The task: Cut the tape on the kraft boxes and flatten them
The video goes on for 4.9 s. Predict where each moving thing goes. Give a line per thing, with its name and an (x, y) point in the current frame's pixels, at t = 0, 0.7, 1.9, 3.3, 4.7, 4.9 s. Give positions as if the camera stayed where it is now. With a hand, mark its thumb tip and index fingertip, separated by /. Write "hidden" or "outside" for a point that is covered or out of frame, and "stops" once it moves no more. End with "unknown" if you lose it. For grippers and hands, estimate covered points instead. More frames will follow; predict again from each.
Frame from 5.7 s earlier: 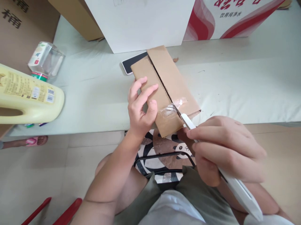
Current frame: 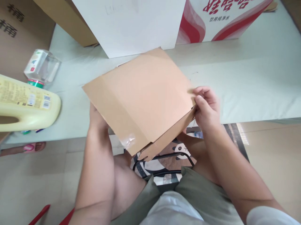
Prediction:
small kraft box: (141, 102) (150, 84) outside hidden hidden hidden
left hand: (114, 93)/(110, 100) (107, 95)/(111, 92) (131, 93)/(140, 100) (65, 102)/(71, 106) (119, 96)/(101, 79) (119, 96)/(122, 90)
right hand: (194, 95)/(191, 93) (196, 91)/(193, 88) outside unknown

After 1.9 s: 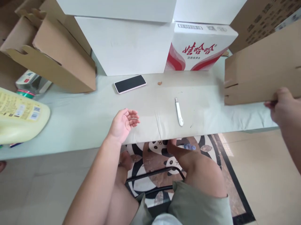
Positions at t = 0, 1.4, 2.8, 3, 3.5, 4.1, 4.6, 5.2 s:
small kraft box: (54, 55) hidden (149, 115) (146, 116) (134, 97) (148, 98) (145, 104) (154, 106)
left hand: (128, 107)/(135, 113) (64, 113)/(70, 118) (120, 109)/(105, 95) (120, 110)/(121, 105) (93, 103)/(97, 99) (131, 110)/(141, 121) (131, 119)/(138, 104) (136, 122)/(140, 110)

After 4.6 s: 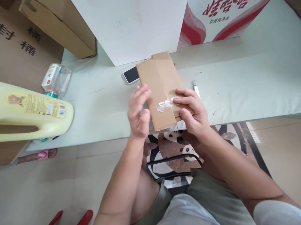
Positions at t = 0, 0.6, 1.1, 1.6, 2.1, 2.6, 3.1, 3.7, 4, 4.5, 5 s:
white utility knife: (196, 90) (197, 95) (254, 107) (233, 115) (214, 121) (224, 126) (201, 97) (199, 96) stops
small kraft box: (160, 91) (163, 91) (168, 89) (171, 91) (170, 91) (172, 90) (164, 85) (159, 86) (168, 79) (171, 89) (163, 105)
left hand: (145, 110)/(150, 92) (150, 112)/(153, 99) (156, 112)/(159, 98) (163, 113)/(166, 99) (158, 113)/(164, 100) (159, 114)/(163, 100) (150, 108)/(150, 95) (127, 97)/(134, 93) (138, 102)/(132, 92) (140, 102)/(140, 99) unknown
right hand: (179, 110)/(172, 104) (194, 102)/(194, 92) (253, 110)/(236, 96) unknown

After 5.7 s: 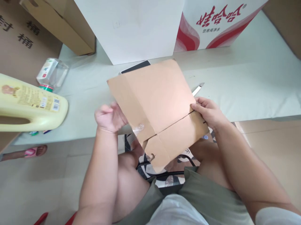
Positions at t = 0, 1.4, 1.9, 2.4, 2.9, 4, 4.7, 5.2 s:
small kraft box: (158, 112) hidden (256, 23) stops
small kraft box: (63, 26) (63, 26) (63, 26) (63, 26) (64, 29) (149, 102) (163, 96) (162, 104)
left hand: (116, 102)/(122, 102) (125, 90)/(130, 96) (114, 89)/(121, 99) (79, 101)/(84, 105) (60, 108)/(59, 110) (86, 104)/(105, 94) (137, 100)/(132, 88) (134, 98)/(134, 79)

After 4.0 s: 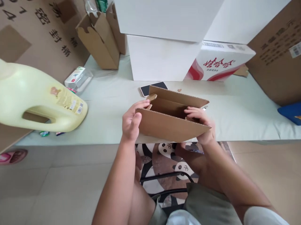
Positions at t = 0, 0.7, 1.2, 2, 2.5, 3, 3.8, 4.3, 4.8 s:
small kraft box: (172, 116) (180, 112) (179, 119) (177, 119) (177, 117) (179, 118) (165, 101) (178, 102) (185, 109)
left hand: (138, 112)/(149, 106) (169, 113)/(164, 103) (173, 112)/(169, 97) (165, 109)/(165, 111) (168, 106)/(164, 105) (183, 138)/(186, 113) (169, 117)/(159, 95) (166, 107)/(171, 111) unknown
right hand: (207, 122)/(187, 118) (214, 121)/(215, 111) (214, 124)/(218, 104) (212, 121)/(206, 108) (211, 119)/(206, 113) (211, 119)/(205, 113) (208, 114)/(199, 109) (210, 123)/(201, 108) (209, 124)/(202, 111)

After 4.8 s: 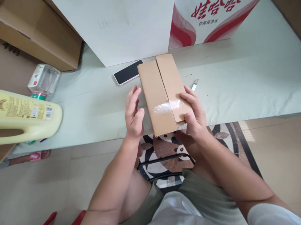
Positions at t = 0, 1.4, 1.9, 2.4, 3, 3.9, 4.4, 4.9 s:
white utility knife: (194, 86) hidden (188, 140) (178, 139) (181, 139) (191, 148) (194, 146) (205, 104)
small kraft box: (164, 94) (159, 96) (163, 93) (164, 93) (165, 94) (167, 93) (166, 93) (160, 89)

